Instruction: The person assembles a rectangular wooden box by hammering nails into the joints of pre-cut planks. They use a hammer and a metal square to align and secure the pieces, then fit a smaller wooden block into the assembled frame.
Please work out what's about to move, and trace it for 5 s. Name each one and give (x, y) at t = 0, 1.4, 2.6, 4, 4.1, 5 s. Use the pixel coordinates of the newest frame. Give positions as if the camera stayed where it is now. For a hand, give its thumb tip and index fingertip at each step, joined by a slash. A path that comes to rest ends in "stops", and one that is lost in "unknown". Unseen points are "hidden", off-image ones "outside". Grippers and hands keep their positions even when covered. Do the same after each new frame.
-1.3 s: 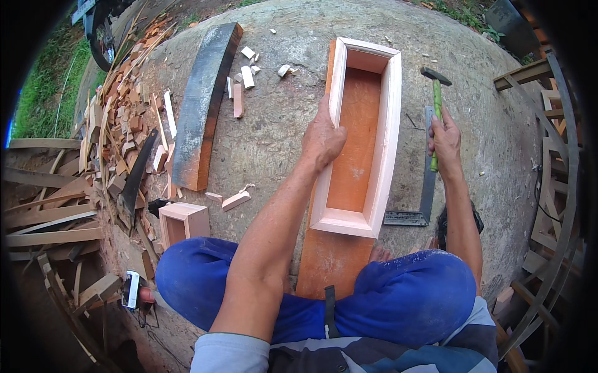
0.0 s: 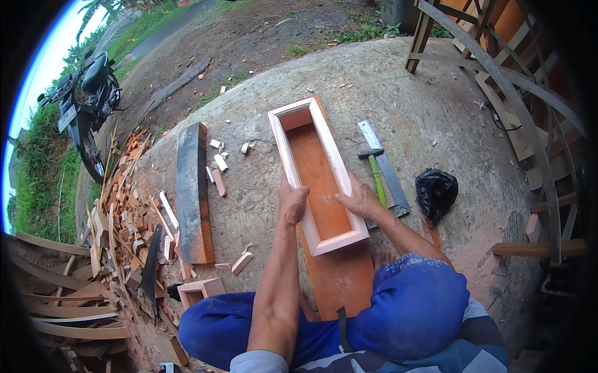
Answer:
metal try square: (388, 175) (402, 190) (377, 163) stops
left hand: (306, 189)/(297, 169) (361, 210)/(354, 197) (346, 233)/(360, 193) (348, 220)/(365, 194) stops
right hand: (340, 193)/(343, 169) (406, 221)/(405, 218) (377, 210)/(371, 204) (370, 203)/(358, 203) stops

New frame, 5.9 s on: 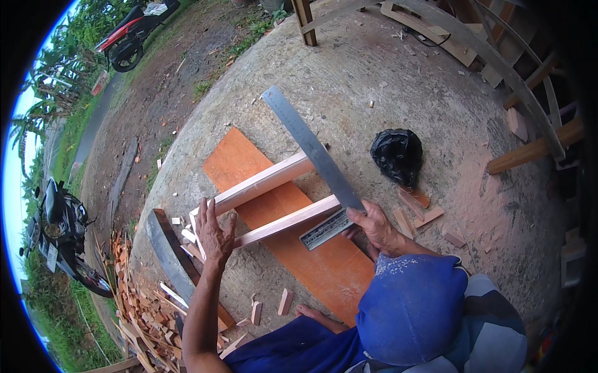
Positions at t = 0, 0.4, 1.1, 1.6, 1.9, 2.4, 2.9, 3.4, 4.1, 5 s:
rectangular pale wooden box frame: (266, 200) (268, 198) (269, 198) (268, 199) (268, 199) (269, 200) (273, 199) (258, 208) (146, 296) (179, 317)
metal try square: (322, 160) (315, 168) (315, 168) (317, 166) (318, 167) (319, 165) (374, 156) (343, 162) stops
left hand: (232, 218)/(210, 200) (254, 214)/(231, 191) stops
right hand: (351, 207)/(343, 208) (332, 211)/(325, 213) (328, 210)/(321, 212) (332, 208)/(325, 212) (334, 208)/(326, 212) (341, 203)/(333, 208) (396, 188)/(392, 190) (324, 191)/(316, 149) (218, 244)/(167, 230) (233, 280)/(191, 275)

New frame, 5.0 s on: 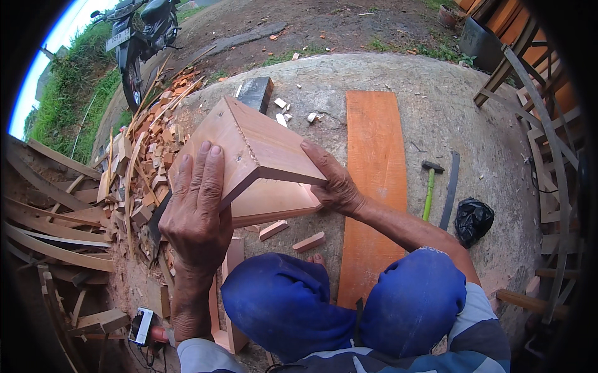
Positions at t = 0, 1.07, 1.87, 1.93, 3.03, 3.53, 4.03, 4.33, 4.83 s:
rectangular pale wooden box frame: (257, 163) (378, 164) (369, 173) (370, 172) (401, 170) (399, 169) (376, 170) (383, 168) (493, 146)
metal try square: (449, 198) (449, 198) (441, 204) (439, 203) (429, 163) (429, 161) (452, 202) (446, 205) (446, 205)
left hand: (214, 187)/(213, 144) (305, 138)/(301, 105) (297, 171)/(289, 136) (301, 168)/(294, 134) (402, 221)/(426, 191) (401, 216)/(425, 192) (354, 203)/(358, 182) (360, 194)/(358, 179) (431, 169)/(452, 144)
right hand: (317, 184)/(300, 145) (391, 153)/(382, 139) (422, 239)/(431, 239) (420, 239)/(430, 236) (429, 199)/(424, 194) (431, 196)/(426, 188) (446, 228)/(442, 225) (433, 219)/(452, 204) (477, 182)/(485, 177)

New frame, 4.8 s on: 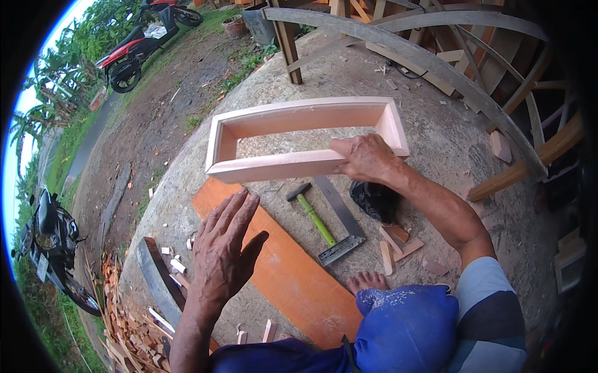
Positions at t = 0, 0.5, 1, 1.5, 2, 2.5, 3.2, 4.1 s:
rectangular pale wooden box frame: (306, 138) (423, 137) (426, 138) stops
left hand: (260, 242)/(254, 206) (266, 336)/(250, 314) (244, 343)/(233, 334) outside/(229, 369) (246, 336)/(244, 321) (268, 320)/(268, 307) (399, 289)/(394, 279) (308, 256)/(298, 254)
right hand: (339, 169)/(343, 154) (421, 139)/(421, 125) (286, 166)/(271, 159) (251, 237)/(243, 222) (442, 290)/(448, 280) (447, 304)/(463, 297) (489, 211)/(501, 204) (486, 165)/(498, 153)

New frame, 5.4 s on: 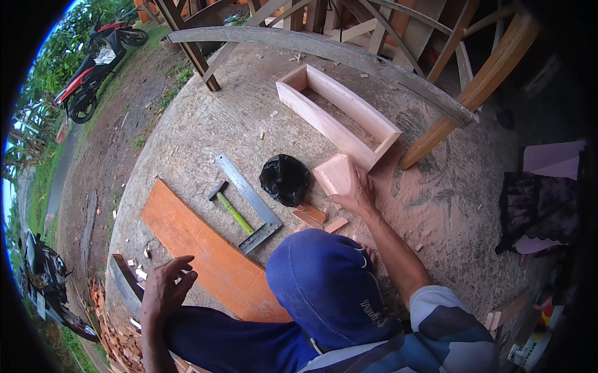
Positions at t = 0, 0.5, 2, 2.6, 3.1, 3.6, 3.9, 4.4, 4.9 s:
short mitred wooden block: (336, 175) (319, 154) (242, 169) (256, 180) (254, 183) (254, 193) (257, 192) (233, 176) (143, 162)
long pale mitred plank: (511, 309) (511, 309) (511, 309) (511, 309) (511, 309) (444, 214) (444, 213) (448, 219) (291, 125)
left hand: (194, 275)/(189, 257) (300, 165)/(305, 141) (230, 171)/(224, 152) (243, 179)/(235, 163) (261, 194)/(228, 170) (256, 199)/(236, 180) (227, 184)/(244, 177) (200, 168)/(221, 161) (132, 153)/(127, 148)
right hand: (331, 198)/(351, 159) (310, 185)/(359, 133) (451, 295)/(447, 295) (446, 285)/(447, 283) (488, 253)/(495, 253) (446, 203)/(448, 214) (446, 199)/(445, 203) (442, 243)/(449, 235) (324, 168)/(320, 138)

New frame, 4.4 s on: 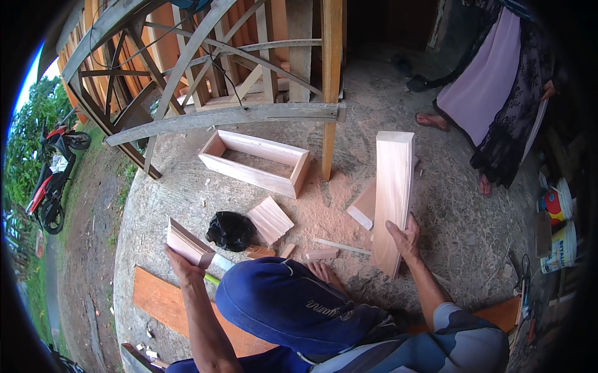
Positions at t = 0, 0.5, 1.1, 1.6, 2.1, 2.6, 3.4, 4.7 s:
short mitred wooden block: (190, 243) (118, 246) (178, 313) (185, 315) (187, 317) (188, 317) (182, 320) (195, 323)
long pale mitred plank: (392, 200) (142, 251) (206, 319) (223, 323) (227, 326) (232, 325) (214, 312) (215, 298)
left hand: (163, 245)/(177, 235) (107, 243)/(102, 241) (184, 322)/(177, 321) (194, 327)/(183, 325) (192, 325)/(185, 324) (193, 328)/(189, 319) (187, 331)/(180, 320) (213, 330)/(195, 321)
right hand: (389, 223)/(393, 213) (228, 208)/(219, 189) (230, 313)/(222, 297) (231, 315)/(223, 298) (238, 321)/(226, 303) (228, 322)/(211, 300) (205, 306)/(197, 291) (247, 225)/(251, 221)

